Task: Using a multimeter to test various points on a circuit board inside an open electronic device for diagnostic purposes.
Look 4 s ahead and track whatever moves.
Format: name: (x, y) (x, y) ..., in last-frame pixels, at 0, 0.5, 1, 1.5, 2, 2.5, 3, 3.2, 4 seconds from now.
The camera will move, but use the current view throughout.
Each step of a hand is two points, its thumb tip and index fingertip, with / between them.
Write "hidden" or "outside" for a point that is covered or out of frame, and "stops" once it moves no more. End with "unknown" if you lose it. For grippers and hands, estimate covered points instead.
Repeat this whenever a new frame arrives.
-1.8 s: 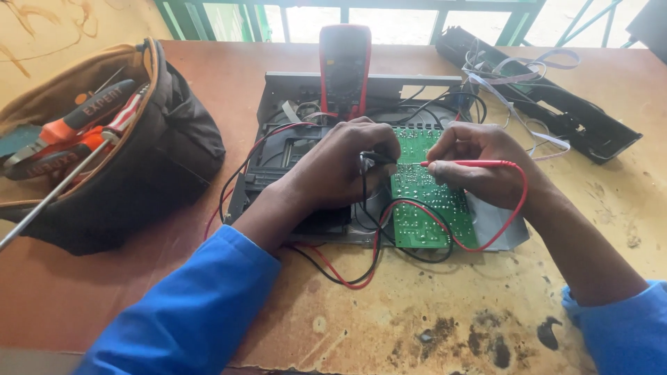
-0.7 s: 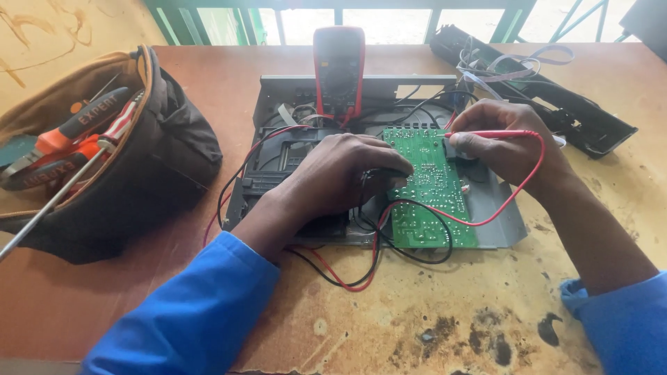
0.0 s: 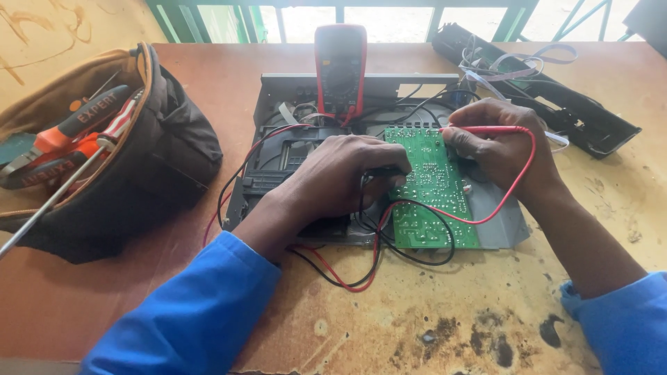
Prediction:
left hand: (401, 178)/(399, 177) (400, 177)/(398, 176) (401, 177)/(393, 175) (391, 174)/(382, 175) (389, 175)/(379, 173) (391, 174)/(381, 174) (389, 172)/(378, 175) (389, 172)/(378, 174) (391, 175)/(399, 167)
right hand: (443, 133)/(448, 129) (447, 131)/(440, 125) (442, 133)/(433, 128) (445, 131)/(435, 129) (448, 130)/(437, 130) (448, 131)/(436, 132) (444, 130)/(435, 132) (446, 130)/(438, 132) (446, 128)/(446, 126)

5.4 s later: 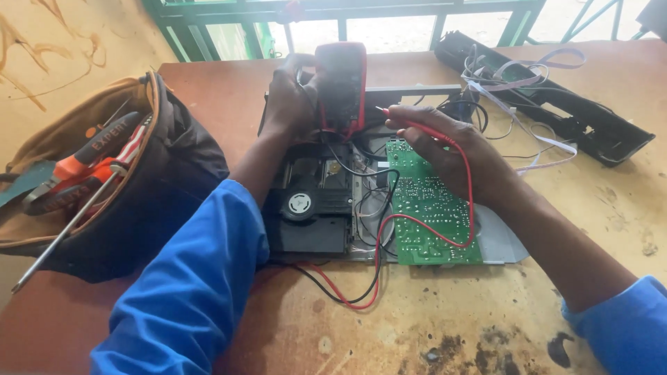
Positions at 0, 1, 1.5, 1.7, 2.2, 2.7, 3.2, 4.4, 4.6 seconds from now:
red multimeter probe: (419, 126) (454, 144) (451, 150) stops
black multimeter probe: (304, 79) (374, 169) (383, 193) (382, 193) stops
left hand: (318, 71)/(324, 68) (395, 164)/(400, 152) (405, 195)/(399, 192) (404, 191)/(398, 191) (409, 192)/(400, 188) stops
right hand: (408, 134)/(388, 112) (422, 144)/(420, 132) (426, 154)/(418, 140) (425, 160)/(416, 141) stops

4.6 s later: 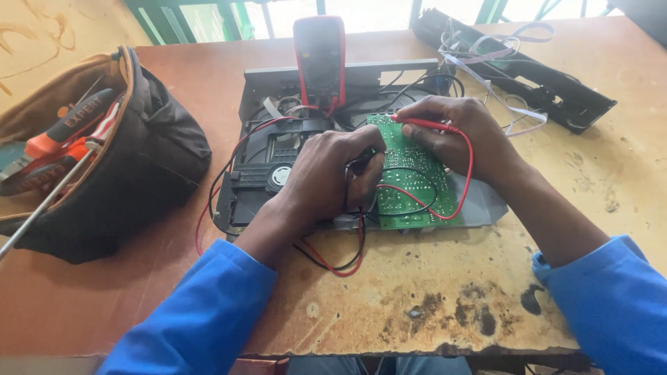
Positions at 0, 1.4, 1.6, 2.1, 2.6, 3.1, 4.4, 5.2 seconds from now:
red multimeter probe: (425, 123) (425, 125) (426, 124) (439, 119) (438, 116) (437, 120) (442, 132) (440, 138)
right hand: (400, 132)/(394, 117) (402, 133)/(395, 116) (401, 133)/(396, 117) (407, 132)/(407, 138) (408, 126)/(405, 135) (407, 133)/(404, 137) (403, 148)/(397, 139) (405, 152)/(397, 147)

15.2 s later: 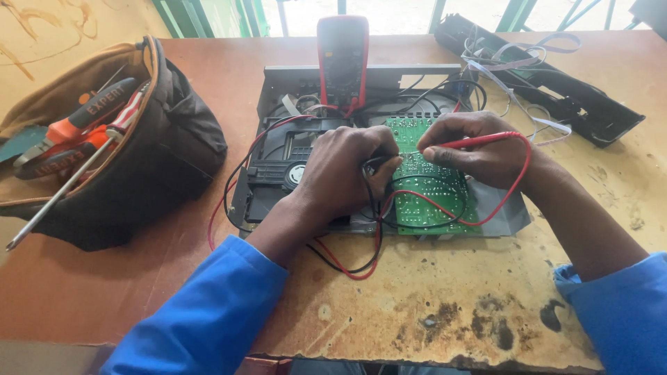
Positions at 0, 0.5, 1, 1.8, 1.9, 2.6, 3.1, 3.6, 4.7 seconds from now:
red multimeter probe: (467, 142) (485, 114) (479, 119) (477, 121) (478, 122) (478, 122) (477, 123) (487, 113) (479, 119)
right hand: (425, 153)/(421, 146) (442, 119)/(447, 118) (454, 119)/(447, 121) (451, 123)/(445, 116) (451, 122)/(445, 116) (450, 121)/(446, 115) (450, 124)/(445, 117) (456, 130)/(455, 138) (448, 133)/(447, 143)

